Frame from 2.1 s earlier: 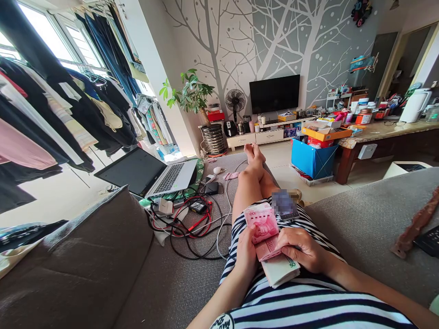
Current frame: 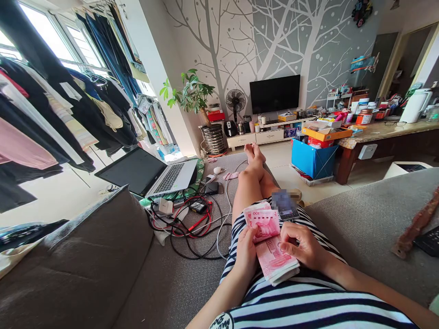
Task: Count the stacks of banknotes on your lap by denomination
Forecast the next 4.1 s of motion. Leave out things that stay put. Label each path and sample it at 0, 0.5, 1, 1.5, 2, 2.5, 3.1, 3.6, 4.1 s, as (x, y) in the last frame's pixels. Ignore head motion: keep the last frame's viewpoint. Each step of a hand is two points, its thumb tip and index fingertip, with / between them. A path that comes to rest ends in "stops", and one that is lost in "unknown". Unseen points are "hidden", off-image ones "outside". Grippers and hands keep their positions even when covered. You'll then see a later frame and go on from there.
right hand: (281, 245)/(288, 251) (280, 227)/(284, 237) (286, 242)/(283, 250) (287, 245)/(285, 256) (287, 248)/(288, 260) (292, 247)/(287, 261) (281, 228)/(291, 236) (277, 220)/(282, 228) (282, 238)/(282, 242)

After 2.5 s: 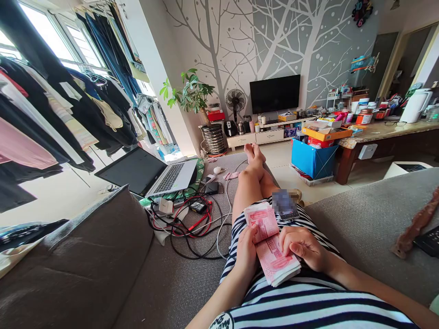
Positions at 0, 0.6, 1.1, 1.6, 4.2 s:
right hand: (292, 246)/(287, 260) (281, 227)/(291, 236) (276, 220)/(282, 228) (282, 238)/(282, 242) (279, 229)/(286, 240)

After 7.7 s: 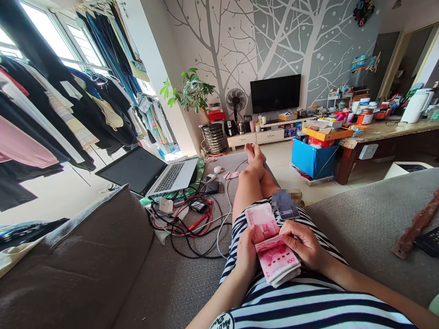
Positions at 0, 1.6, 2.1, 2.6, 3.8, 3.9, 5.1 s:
right hand: (284, 237)/(284, 245) (286, 243)/(284, 250) (287, 243)/(285, 251) (293, 240)/(289, 251) (285, 238)/(285, 248) stops

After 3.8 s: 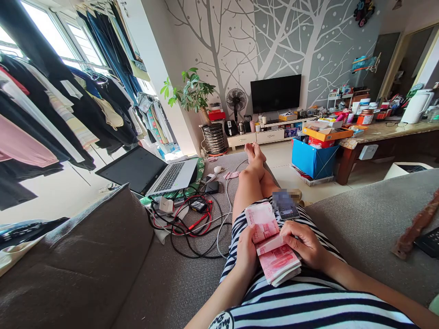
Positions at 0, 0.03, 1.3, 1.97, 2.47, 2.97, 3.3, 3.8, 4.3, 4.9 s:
right hand: (285, 238)/(285, 248) (286, 237)/(286, 248) (285, 238)/(286, 248) (286, 239)/(286, 249) (291, 245)/(288, 254) (280, 230)/(287, 237) (280, 226)/(287, 236) (286, 242)/(283, 247) (289, 246)/(285, 255) (289, 245)/(286, 256)

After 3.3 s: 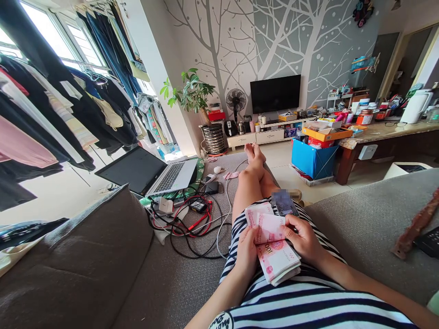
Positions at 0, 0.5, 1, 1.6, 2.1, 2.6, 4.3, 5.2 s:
right hand: (280, 227)/(287, 236) (286, 242)/(283, 248) (289, 246)/(285, 255) (288, 245)/(286, 256) unknown

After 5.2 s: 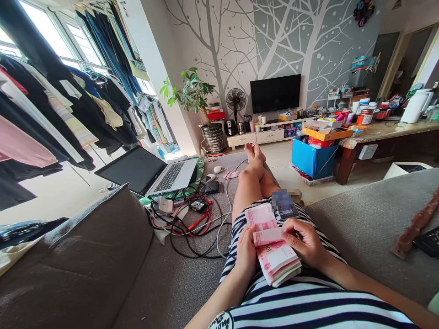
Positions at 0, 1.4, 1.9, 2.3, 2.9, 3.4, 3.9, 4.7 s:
left hand: (255, 225)/(257, 233) (254, 226)/(256, 231) (255, 226)/(259, 230) (257, 226)/(260, 228) (255, 226)/(258, 230) (262, 227)/(263, 224) stops
right hand: (282, 235)/(285, 240) (285, 248)/(283, 256) (286, 250)/(284, 256) (286, 249)/(284, 254) (295, 248)/(286, 259) (280, 225)/(289, 233) (281, 231)/(287, 239) (287, 243)/(287, 249)

